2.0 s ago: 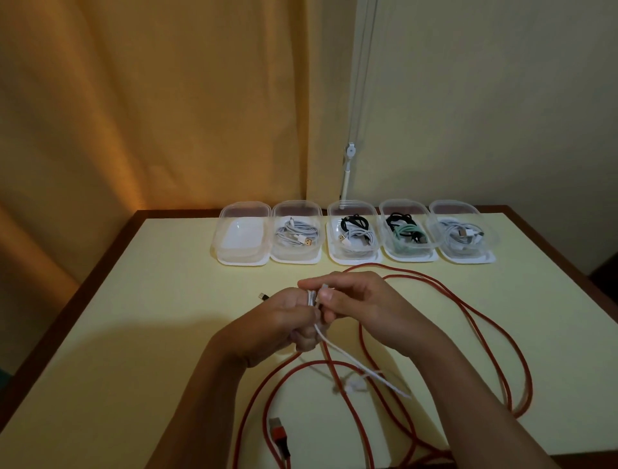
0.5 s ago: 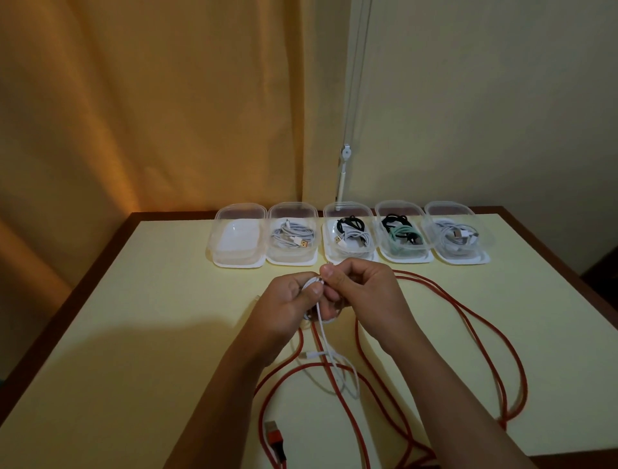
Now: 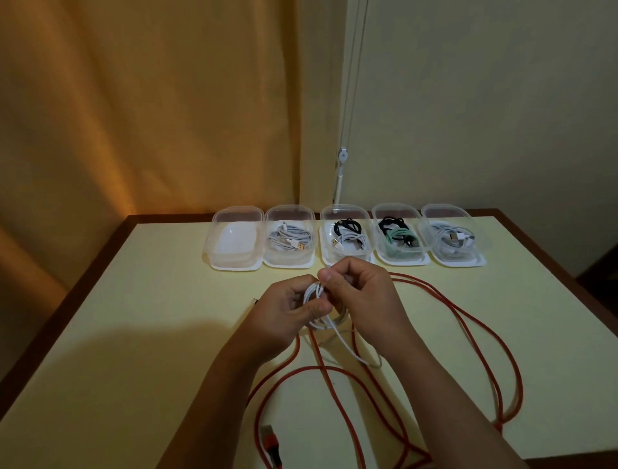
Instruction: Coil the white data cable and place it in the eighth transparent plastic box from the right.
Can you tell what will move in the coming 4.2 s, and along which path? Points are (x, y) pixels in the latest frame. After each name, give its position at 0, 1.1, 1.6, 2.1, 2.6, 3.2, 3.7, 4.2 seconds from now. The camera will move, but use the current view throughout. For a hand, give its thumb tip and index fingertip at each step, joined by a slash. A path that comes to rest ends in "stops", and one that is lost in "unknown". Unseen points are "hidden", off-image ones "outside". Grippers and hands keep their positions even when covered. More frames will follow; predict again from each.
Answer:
white data cable: (320, 305) (326, 295) (330, 293) (327, 297) (333, 290) (336, 281) (327, 289) (299, 294)
left hand: (331, 301)/(328, 303) (305, 276)/(319, 274) (303, 268)/(314, 286) (298, 271)/(303, 288) (301, 275)/(320, 286) (308, 272)/(320, 291) (320, 278)/(303, 295) (293, 281)/(298, 281)
right hand: (320, 272)/(323, 287) (335, 260)/(332, 276) (341, 257)/(333, 270) (329, 274)/(328, 289) (338, 264)/(336, 264) (351, 254)/(347, 250) (343, 256)/(332, 259) (317, 269)/(308, 281)

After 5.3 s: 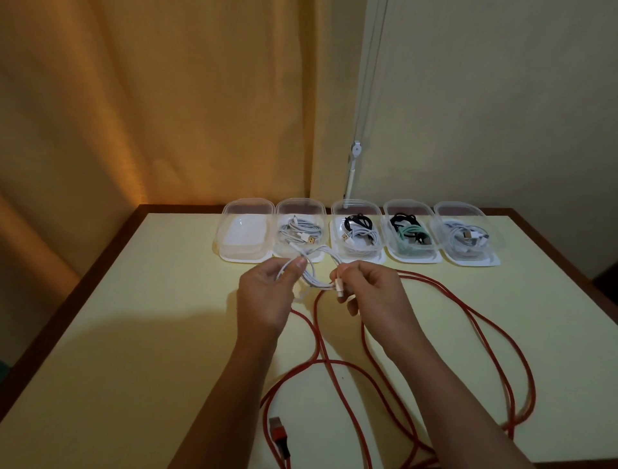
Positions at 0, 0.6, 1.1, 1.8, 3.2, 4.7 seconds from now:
white data cable: (317, 269) (332, 290) (323, 289) (328, 292) (320, 286) (340, 296)
left hand: (301, 255)/(305, 260) (328, 273)/(322, 293) (318, 271)/(306, 293) (313, 274)/(326, 290) (306, 270)/(318, 270) (312, 277)/(326, 290)
right hand: (342, 265)/(329, 284) (344, 265)/(336, 266) (338, 271)/(333, 278) (345, 265)/(333, 272) (333, 273)/(327, 284) (347, 268)/(344, 289)

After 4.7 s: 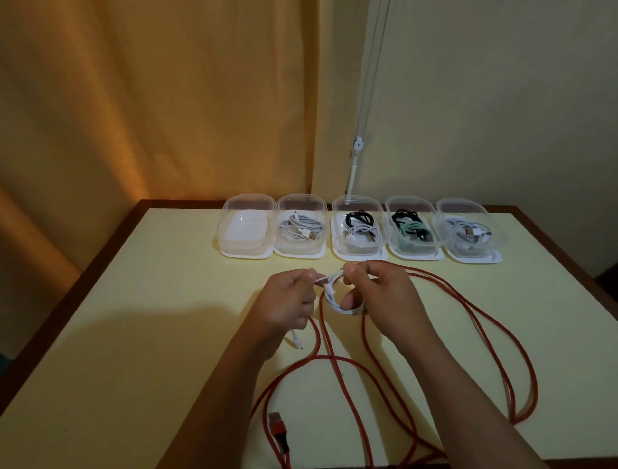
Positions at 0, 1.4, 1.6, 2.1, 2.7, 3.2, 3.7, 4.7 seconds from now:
white data cable: (341, 292) (320, 285) (325, 281) (338, 276) (345, 278) (340, 282) (312, 253) (333, 259)
left hand: (312, 272)/(327, 285) (314, 278)/(318, 282) (317, 279)/(329, 281) (330, 270)/(337, 283) (331, 293)/(342, 288) (348, 296)/(353, 293) (310, 263)/(319, 258) (331, 275)/(338, 266)
right hand: (348, 264)/(344, 285) (336, 260)/(330, 290) (342, 258)/(332, 282) (354, 254)/(344, 274) (356, 259)/(350, 275) (345, 262)/(339, 277) (357, 256)/(343, 284) (344, 263)/(345, 254)

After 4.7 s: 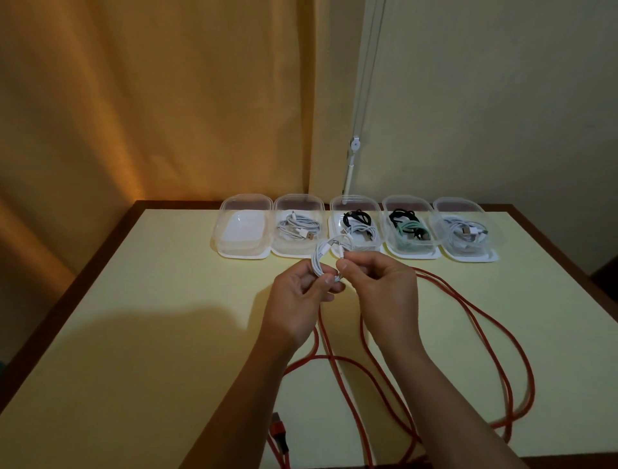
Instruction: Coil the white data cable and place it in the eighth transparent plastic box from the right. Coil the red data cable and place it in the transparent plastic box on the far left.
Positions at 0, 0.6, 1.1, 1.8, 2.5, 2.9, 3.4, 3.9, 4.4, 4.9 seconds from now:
white data cable: (330, 259) (341, 262) (322, 266) (247, 218) (249, 234) stops
red data cable: (385, 367) (385, 367) (385, 367) (385, 367) (385, 367) (398, 354) (378, 355) (362, 354) (359, 349) (412, 281)
left hand: (329, 274)/(336, 266) (336, 277)/(344, 274) (314, 277)/(324, 278) (219, 281)/(232, 285) (246, 296)/(250, 304) (307, 340)/(290, 346) (296, 297)/(291, 305) (298, 237)/(311, 267) unknown
right hand: (341, 263)/(343, 254) (355, 259)/(369, 263) (341, 269)/(334, 269) (256, 216)/(261, 215) (261, 211)/(258, 217) (311, 315)/(307, 332) (308, 305)/(311, 336) (353, 253)/(325, 266) (357, 271)/(388, 386) unknown

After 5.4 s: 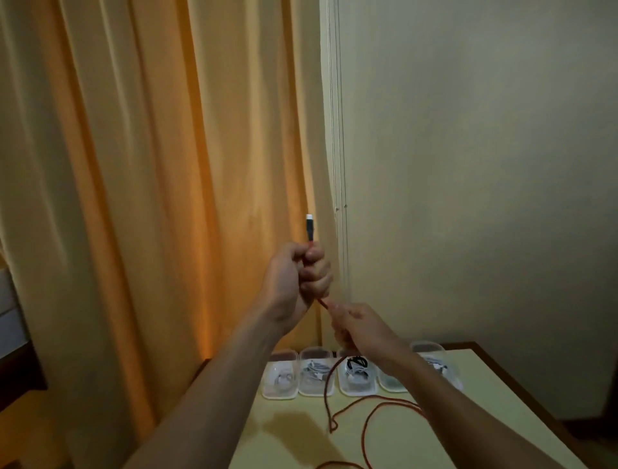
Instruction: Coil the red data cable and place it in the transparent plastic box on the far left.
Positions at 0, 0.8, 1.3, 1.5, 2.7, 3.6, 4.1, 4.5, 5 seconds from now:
red data cable: (333, 367) (314, 259) (329, 257) (324, 223) (308, 236) (318, 266) (311, 286) (339, 315) (306, 293)
left hand: (311, 249)/(311, 259) (286, 212)/(297, 218) (333, 228)/(323, 266) (312, 209)/(313, 243) (285, 209)/(302, 222) (309, 234)/(322, 271) (307, 256)/(316, 276) (347, 280)/(338, 319) (299, 270)/(310, 278)
right hand: (328, 300)/(343, 331) (321, 259)/(329, 287) (337, 219)/(356, 240) (332, 209)/(340, 234) (319, 237)/(327, 264) (325, 239)/(330, 263) (343, 295)/(355, 324) (329, 272)/(351, 300) (327, 295)/(334, 324)

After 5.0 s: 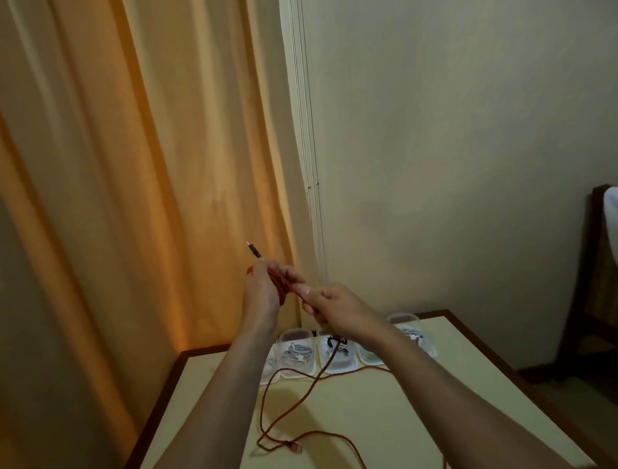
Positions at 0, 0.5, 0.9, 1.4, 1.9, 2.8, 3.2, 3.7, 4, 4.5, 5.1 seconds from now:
red data cable: (279, 284) (311, 300) (281, 279) (306, 290) (280, 282) (285, 291) (267, 274) (289, 304) (273, 275) (299, 310) (272, 280)
left hand: (270, 260)/(281, 269) (318, 264)/(309, 307) (267, 255)/(283, 269) (312, 259)/(306, 295) (271, 252)/(283, 265) (278, 250)/(296, 283) (273, 239)/(271, 262) (292, 258)/(300, 298) (254, 239)/(275, 255) (310, 264)/(305, 317) (246, 242)/(272, 260)
right hand: (301, 286)/(310, 317) (304, 265)/(319, 289) (307, 278)/(314, 307) (320, 272)/(335, 293) (304, 286)/(308, 314) (301, 269)/(312, 299) (308, 295)/(329, 319) (299, 263)/(312, 288) (304, 287)/(319, 317) (297, 269)/(318, 295) (305, 297)/(320, 325)

